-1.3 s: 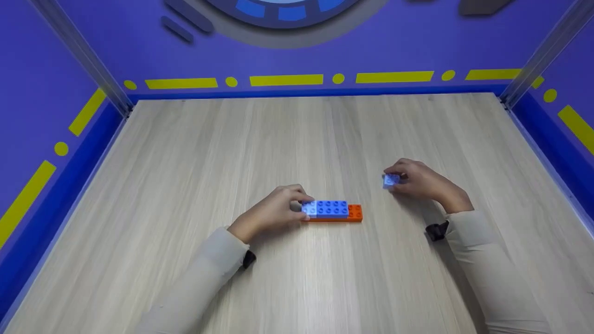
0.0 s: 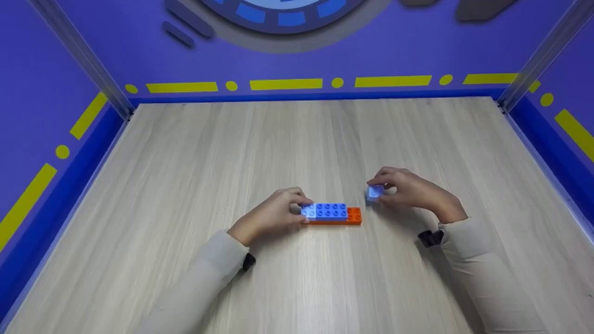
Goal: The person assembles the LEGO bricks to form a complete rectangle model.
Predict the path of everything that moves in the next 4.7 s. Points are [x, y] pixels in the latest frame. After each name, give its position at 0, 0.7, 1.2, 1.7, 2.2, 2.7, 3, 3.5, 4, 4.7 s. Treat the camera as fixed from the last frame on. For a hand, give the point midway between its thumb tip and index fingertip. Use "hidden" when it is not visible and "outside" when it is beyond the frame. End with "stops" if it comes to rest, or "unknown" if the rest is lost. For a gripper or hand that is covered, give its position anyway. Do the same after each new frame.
small light blue square brick: [374, 193] [363, 201] [357, 206] [355, 210] [354, 212] [354, 212] [354, 212] [355, 212] [354, 208] [349, 187]
orange and blue brick assembly: [330, 214] [331, 214] [331, 213] [331, 214] [331, 213] [330, 214] [330, 214] [331, 213] [330, 212] [328, 191]
left hand: [315, 215] [315, 215] [314, 216] [315, 215] [315, 215] [315, 215] [314, 216] [315, 216] [314, 213] [309, 189]
right hand: [376, 196] [365, 206] [359, 211] [356, 215] [355, 216] [354, 218] [354, 217] [354, 218] [353, 214] [348, 189]

